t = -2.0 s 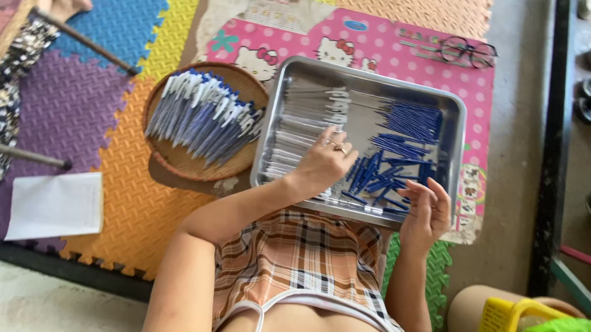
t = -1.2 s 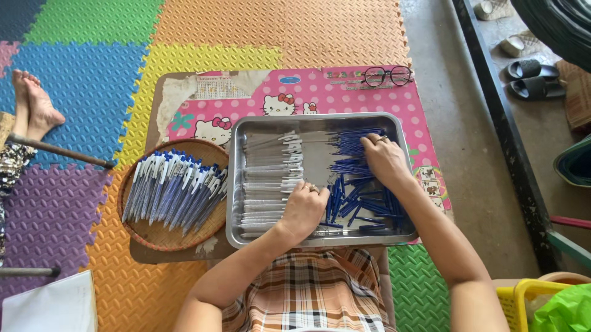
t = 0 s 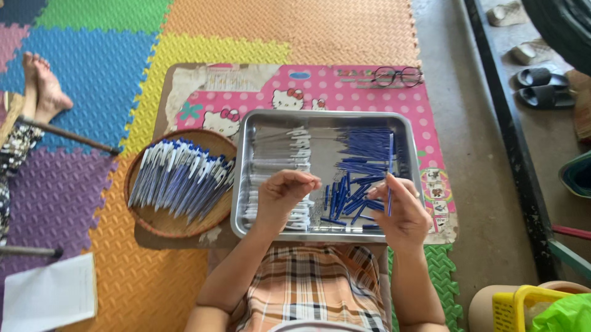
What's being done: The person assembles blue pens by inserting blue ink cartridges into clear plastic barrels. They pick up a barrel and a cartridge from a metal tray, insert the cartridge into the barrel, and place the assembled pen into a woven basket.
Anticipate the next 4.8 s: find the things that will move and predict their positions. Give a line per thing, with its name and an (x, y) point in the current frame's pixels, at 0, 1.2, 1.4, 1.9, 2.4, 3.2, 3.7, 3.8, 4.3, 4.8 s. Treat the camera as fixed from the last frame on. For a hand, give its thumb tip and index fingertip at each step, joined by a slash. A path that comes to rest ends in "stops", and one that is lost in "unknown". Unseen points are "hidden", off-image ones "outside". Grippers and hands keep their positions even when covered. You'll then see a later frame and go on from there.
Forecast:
blue ink cartridge: (390, 175) (328, 222) (359, 217) (390, 207) (365, 189) hidden hidden hidden hidden hidden
clear pen barrel with white clip: hidden hidden hidden hidden (297, 181) (296, 221) (295, 213) (292, 216) (287, 197) (305, 198)
blue pen plunger: hidden hidden hidden hidden hidden hidden hidden hidden (352, 195) (330, 209)
left hand: (313, 186)/(311, 181) (333, 226)/(332, 220) (338, 223)/(340, 200) (279, 162)/(281, 167) (280, 184)/(294, 177) (292, 234)/(294, 217) (290, 226)/(293, 213) (289, 226)/(292, 212) (287, 205)/(292, 193) (305, 210)/(311, 195)
right hand: (371, 214)/(390, 176) (349, 215)/(344, 211) (366, 210)/(362, 206) (407, 208)/(401, 202) (383, 193)/(379, 187) (318, 220)/(322, 187) (383, 193)/(378, 192) (383, 194)/(379, 190) (352, 201)/(346, 190) (336, 209)/(332, 202)

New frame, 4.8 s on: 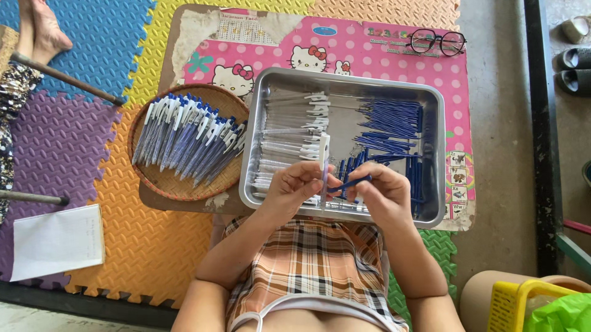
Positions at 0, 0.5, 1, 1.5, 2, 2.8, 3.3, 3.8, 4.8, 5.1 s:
clear pen barrel with white clip: (324, 170) (328, 201) (333, 215) (335, 219) (334, 199) (332, 201) (333, 187) (329, 223) (191, 143) hidden
blue pen plunger: (350, 184) (377, 167) (377, 179) (374, 176) (357, 156) (353, 157) (349, 165) hidden hidden hidden
left hand: (323, 183)/(331, 167) (320, 211)/(332, 199) (323, 224)/(337, 213) (324, 228)/(337, 213) (325, 211)/(337, 197) (325, 212)/(338, 196) (325, 203)/(332, 186) (317, 231)/(326, 218) (199, 140)/(198, 129) (301, 149)/(307, 144)
right hand: (357, 184)/(352, 177) (395, 168)/(384, 155) (388, 179)/(378, 166) (377, 178)/(361, 160) (380, 170)/(364, 147) (364, 165)/(350, 146) (339, 195)/(318, 174) (354, 212)/(328, 221) (401, 183)/(415, 161) (405, 185)/(421, 164)

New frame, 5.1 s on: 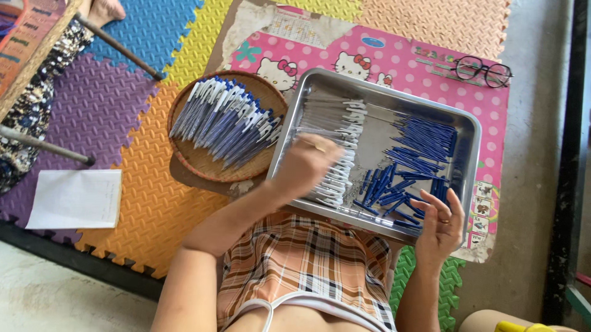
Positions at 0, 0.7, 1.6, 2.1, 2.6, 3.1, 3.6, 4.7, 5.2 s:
blue ink cartridge: hidden hidden hidden hidden hidden hidden (446, 148) (407, 218) (444, 203)
left hand: (333, 156)/(340, 152) (362, 165)/(368, 167) (382, 207)/(382, 205) (381, 218)/(384, 216) (374, 223)/(378, 221) (379, 212)/(381, 208) (364, 181)/(365, 174) (371, 211)/(375, 196) (339, 154)/(347, 146)
right hand: (432, 210)/(453, 192) (418, 208)/(424, 190) unknown

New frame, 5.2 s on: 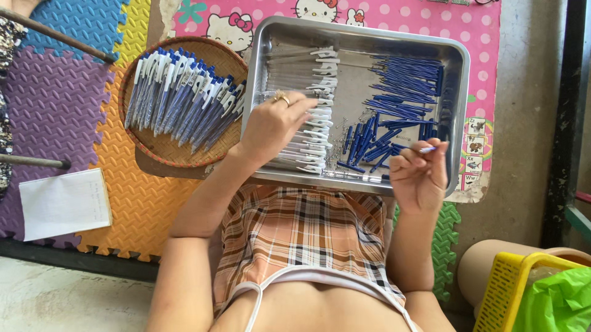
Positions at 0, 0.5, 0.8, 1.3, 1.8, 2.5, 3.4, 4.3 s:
blue ink cartridge: (427, 149) (416, 152) (402, 151) (382, 159) (371, 167) hidden hidden hidden
clear pen barrel with white clip: hidden hidden (303, 125) (310, 146) (307, 156) (305, 165) (346, 152) (332, 156)
left hand: (308, 114)/(315, 103) (299, 110)/(298, 112) (295, 126)/(314, 119) (301, 145)/(323, 141) (300, 153)/(321, 146) (306, 178)/(312, 160) (351, 171)/(358, 146) (338, 175)/(337, 144)
right hand: (444, 147)/(436, 142) (443, 153)/(431, 144) (432, 158)/(419, 149) (401, 164)/(391, 160) (383, 170)/(375, 167) (397, 161)/(391, 155) (359, 175)/(361, 161) (354, 181)/(359, 172)

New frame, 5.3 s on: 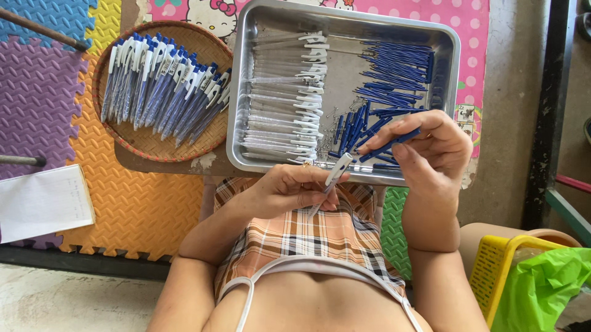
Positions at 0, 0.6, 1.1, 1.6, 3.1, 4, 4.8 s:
clear pen barrel with white clip: (330, 185) (326, 194) (327, 197) (329, 190) (340, 181) (335, 150) (333, 158)
blue pen plunger: (390, 145) (380, 149) (385, 153) (378, 141) (383, 131) (359, 126) (360, 145)
left hand: (321, 201)/(344, 177) (317, 208)/(342, 188) (317, 209)/(343, 192) (318, 203)/(347, 181) (326, 194)/(363, 167) (323, 170)/(333, 142) (316, 172)/(325, 146)
right hand: (394, 141)/(396, 133) (400, 139)/(385, 130) (398, 151)/(385, 143) (378, 141)/(368, 137) (390, 131)/(382, 123) (353, 162)/(323, 127) (324, 170)/(328, 147)

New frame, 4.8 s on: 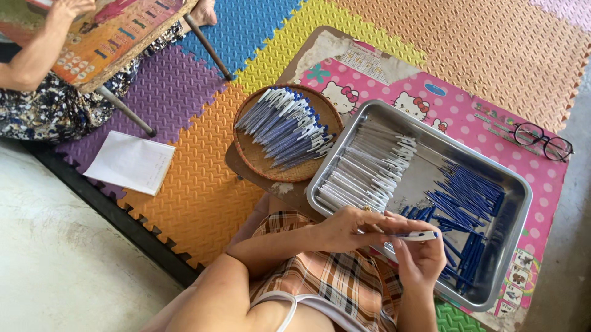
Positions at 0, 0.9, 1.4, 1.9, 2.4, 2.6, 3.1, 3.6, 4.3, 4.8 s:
clear pen barrel with white clip: (406, 236) (302, 152) (305, 159) (304, 161) hidden hidden hidden hidden hidden hidden
left hand: (385, 241)/(403, 223) (300, 154)/(303, 146) (301, 162)/(308, 155) (302, 166)/(306, 158) (393, 205)/(411, 182) (386, 206)/(390, 198) (397, 190)/(403, 183) (397, 218)/(402, 213) (403, 246)/(402, 242) (397, 243)/(402, 239)
right hand: (395, 242)/(407, 225) (443, 243)/(444, 227) (434, 241)/(437, 227) (433, 241)/(432, 230) (461, 256)/(456, 247) (461, 258)/(454, 247) (460, 254)/(453, 246) (457, 253)/(451, 244) (435, 249)/(436, 240) (435, 245)/(438, 238)

